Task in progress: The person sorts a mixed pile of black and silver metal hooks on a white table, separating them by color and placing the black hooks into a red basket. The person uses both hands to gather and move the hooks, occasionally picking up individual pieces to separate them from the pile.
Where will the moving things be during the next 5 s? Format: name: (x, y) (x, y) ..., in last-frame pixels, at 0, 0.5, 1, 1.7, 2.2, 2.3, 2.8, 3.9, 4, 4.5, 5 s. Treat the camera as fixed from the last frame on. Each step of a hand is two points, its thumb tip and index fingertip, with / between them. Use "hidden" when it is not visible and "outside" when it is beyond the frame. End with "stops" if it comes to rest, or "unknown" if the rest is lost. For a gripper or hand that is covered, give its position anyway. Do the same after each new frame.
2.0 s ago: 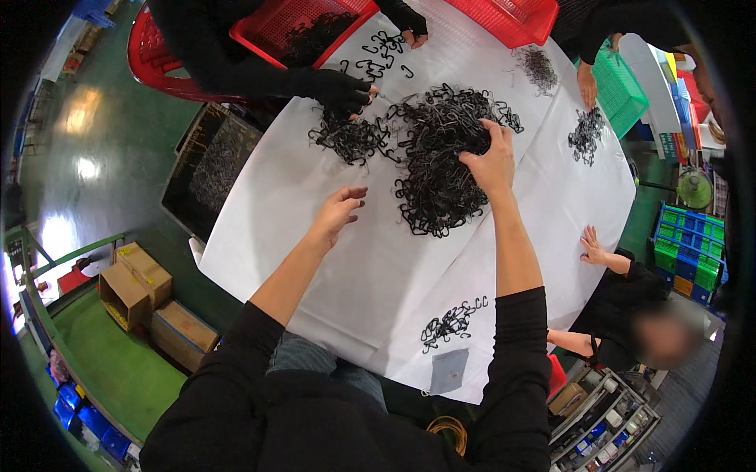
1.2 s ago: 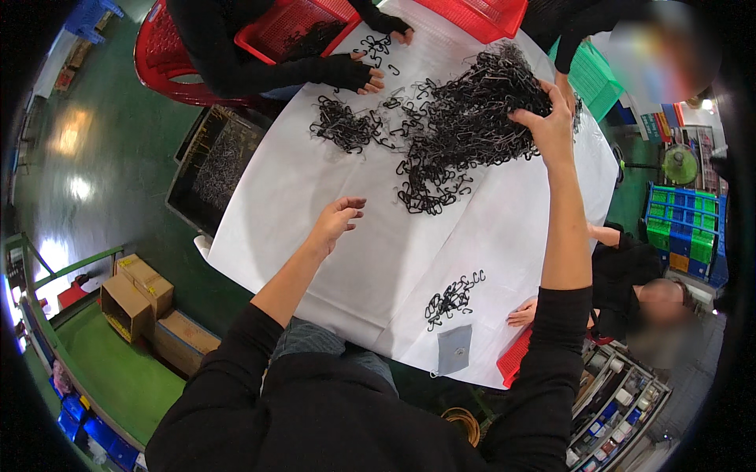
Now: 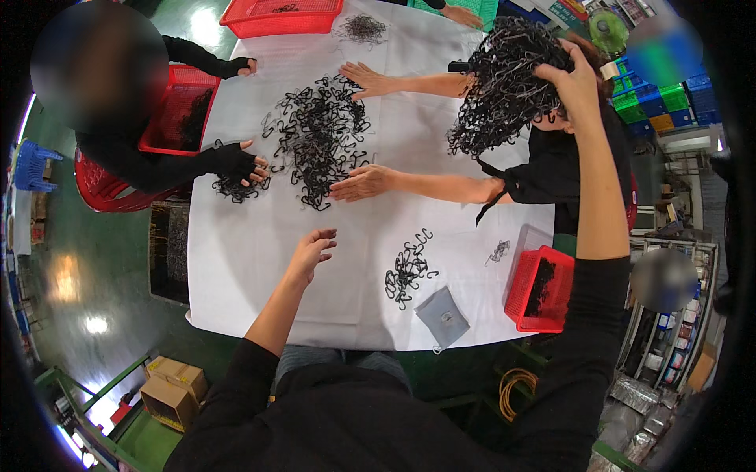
large tangled clump of black and silver hooks: (510, 80) (459, 132) (443, 142) (447, 132) (452, 137) (450, 141) (433, 141) (443, 149) (446, 148) (495, 140) (468, 146)
left hand: (328, 241)/(334, 231) (314, 252)/(318, 244) (312, 253)/(317, 246) (298, 257)/(304, 249) (296, 268)/(301, 260) (297, 268)/(302, 259) (291, 264)/(298, 256) (395, 213)/(414, 201) (391, 205)/(407, 191) (429, 149)/(433, 155) (441, 134)/(452, 135)
right hand: (541, 68)/(554, 42) (474, 128)/(492, 113) (458, 138)/(479, 126) (466, 128)/(492, 118) (470, 141)/(494, 131) (469, 146)/(491, 133) (526, 148)/(531, 150) (453, 156)/(463, 130) (461, 153)/(471, 129) (509, 135)/(520, 107) (483, 138)/(494, 117)

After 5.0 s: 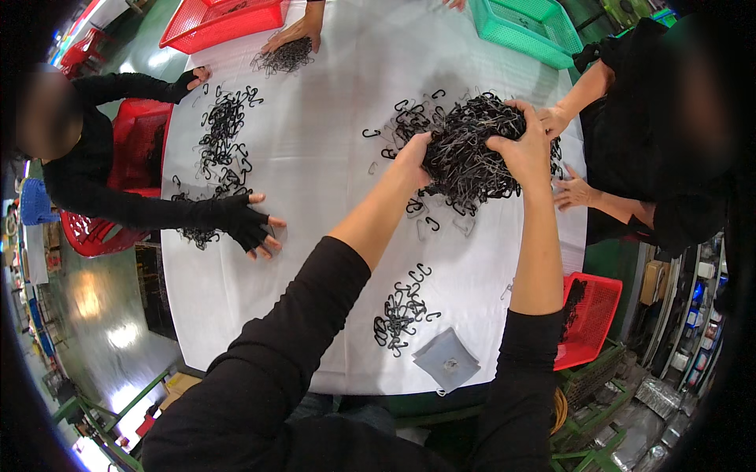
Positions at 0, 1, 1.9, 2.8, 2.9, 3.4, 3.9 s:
large tangled clump of black and silver hooks: (475, 149) (482, 140) (482, 181) (289, 277) (295, 274) stops
left hand: (436, 134)/(451, 135) (435, 132)/(452, 137) (366, 189)/(381, 187) (240, 280)/(242, 262) (241, 282)/(245, 263) (413, 276)/(421, 254) (386, 314)/(398, 294)
right hand: (493, 140)/(508, 107) (501, 128)/(519, 91) (523, 147)/(559, 36) (300, 282)/(311, 247) (340, 293)/(353, 270) (449, 318)/(464, 305) (560, 338)/(559, 340)

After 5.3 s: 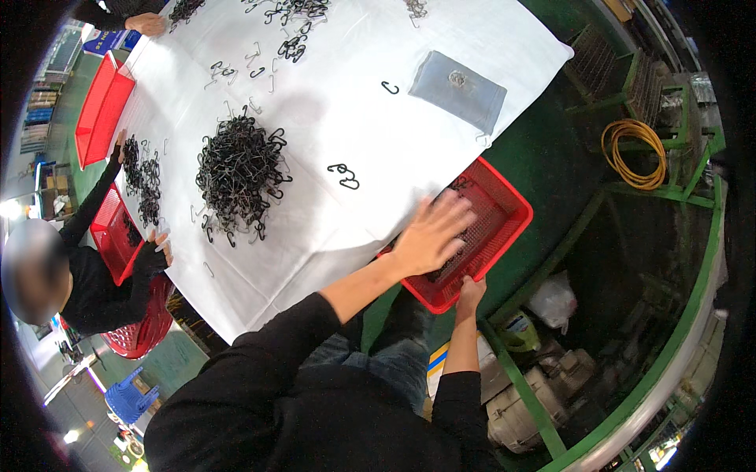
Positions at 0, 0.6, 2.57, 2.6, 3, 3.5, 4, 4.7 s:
large tangled clump of black and silver hooks: (240, 172) (240, 172) (240, 172) (240, 172) (240, 172) (240, 172) (230, 159) (270, 114)
red plastic basket: (463, 236) (462, 236) (521, 32) stops
small cluster of silver hooks: (416, 8) (416, 8) (371, 71) (367, 87) (305, 257) hidden hidden hidden
left hand: (449, 236)/(455, 205) (434, 186)/(440, 158) (395, 76)/(388, 55) (390, 94)/(381, 72) (324, 260)/(314, 236) (216, 325)/(205, 315) (211, 287)/(192, 272) (250, 260)/(234, 243)
right hand: (461, 278)/(474, 260) (476, 286)/(484, 271) (523, 180)/(518, 165) (512, 181)/(506, 166) (415, 185)/(406, 177) (246, 189)/(215, 156) (239, 152)/(212, 131) (265, 170)/(242, 156)

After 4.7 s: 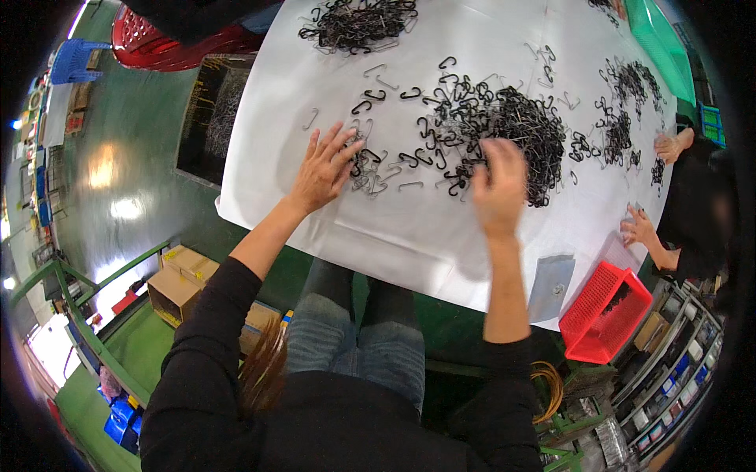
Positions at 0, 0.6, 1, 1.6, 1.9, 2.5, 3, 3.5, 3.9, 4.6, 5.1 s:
handful of black hooks: hidden (367, 106) (317, 109) (329, 133) (344, 155) (304, 158) (304, 159) (303, 160) (369, 160) (342, 181) (347, 187)
single black hook: hidden (423, 142) (423, 142) (402, 147) hidden hidden hidden hidden hidden hidden hidden
single black hook: hidden hidden hidden hidden hidden (353, 128) (366, 118) (306, 147) hidden hidden hidden
single black hook: hidden hidden hidden hidden hidden hidden (389, 159) (387, 156) (386, 136) hidden hidden
left hand: (350, 163)/(364, 139) (373, 109)/(367, 100) (330, 93)/(333, 98) (330, 118)/(345, 123) (339, 127)/(353, 138) (304, 129)/(317, 141) (367, 124)/(359, 118) (298, 144)/(309, 146) (370, 135)/(387, 134) (336, 154)/(352, 154) (340, 157)/(362, 157)
right hand: (475, 170)/(486, 141) (417, 107)/(425, 97) (416, 115)/(424, 110) (406, 152)/(414, 152) (396, 134)/(404, 131) (375, 140)/(383, 125) (403, 145)/(403, 130) (393, 152)/(399, 145) (393, 143)/(395, 140) (413, 154)/(420, 150) (409, 167)/(412, 161)

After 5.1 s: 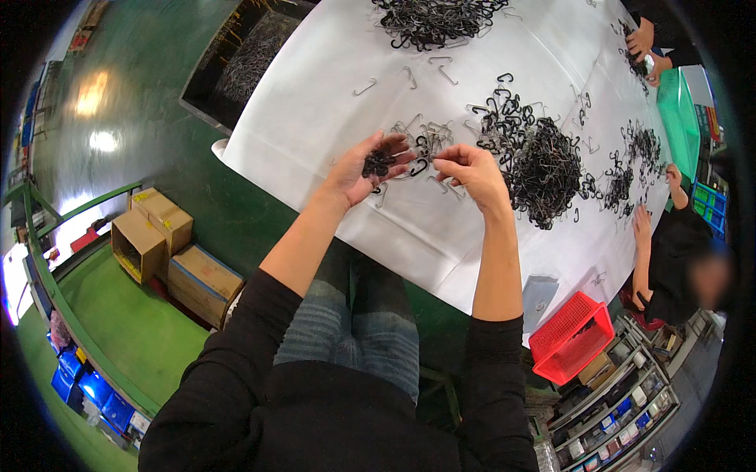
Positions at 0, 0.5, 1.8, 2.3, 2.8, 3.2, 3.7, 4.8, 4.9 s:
handful of black hooks: (378, 163) (373, 167) (355, 154) (372, 155) (362, 158) (343, 149) (370, 147) (258, 184) (247, 186)
loose group of silver hooks: (428, 144) (428, 144) (428, 144) (428, 144) (428, 144) (428, 144) (428, 144) (401, 136) (397, 137)
single black hook: (419, 168) (460, 155) hidden hidden hidden hidden hidden hidden hidden
single black hook: hidden (417, 167) (405, 159) (420, 173) (382, 161) hidden hidden hidden hidden
single black hook: (376, 190) (376, 190) (376, 190) (376, 190) (376, 190) (374, 189) (373, 166) hidden hidden
left hand: (381, 131)/(401, 138) (370, 138)/(390, 144) (338, 128)/(365, 129) (356, 129)/(383, 130) (348, 131)/(376, 133) (328, 124)/(356, 120) (351, 122)/(379, 118) (238, 152)/(263, 161) (231, 155)/(251, 165)
right hand: (444, 161)/(446, 156) (465, 164)/(473, 159) (408, 158)/(412, 152) (419, 157)/(422, 152) (392, 169)/(397, 164) (375, 189)/(381, 185) (377, 171)/(387, 172) (400, 116)/(433, 91) (408, 87)/(442, 64)

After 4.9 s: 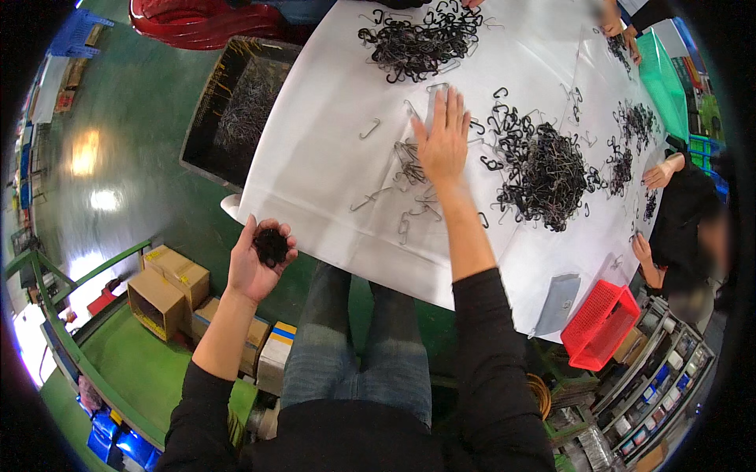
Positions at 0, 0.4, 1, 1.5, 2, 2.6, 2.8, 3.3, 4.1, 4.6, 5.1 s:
handful of black hooks: (270, 245) (252, 249) (353, 189) (333, 188) (344, 192) (341, 197) (342, 195) (346, 198) (384, 206) (273, 212) (223, 240)
loose group of silver hooks: (410, 175) (398, 173) (398, 173) (398, 173) (398, 173) (398, 173) (398, 173) (398, 173) (398, 173) (382, 166) (338, 170)
single black hook: hidden (403, 176) (399, 177) (416, 166) hidden hidden hidden hidden hidden hidden hidden
single black hook: hidden (388, 199) (388, 199) (388, 199) (386, 202) (398, 206) (398, 206) (420, 196) hidden hidden hidden
left hand: (248, 216)/(271, 224) (235, 220)/(254, 229) (339, 159)/(367, 162) (321, 163)/(344, 164) (329, 164)/(357, 166) (328, 168)/(354, 172) (331, 167)/(357, 171) (335, 170)/(358, 173) (370, 174)/(395, 181) (255, 181)/(274, 187) (207, 215)/(219, 219)
right hand: (410, 120)/(439, 92) (424, 134)/(432, 116) (407, 170)/(411, 169) (423, 170)/(426, 168) (389, 204)/(390, 196) (433, 186)/(436, 183) (423, 195)/(427, 186) (427, 207)/(426, 196) (427, 215)/(450, 193) (389, 133)/(410, 105) (371, 202)/(407, 182)

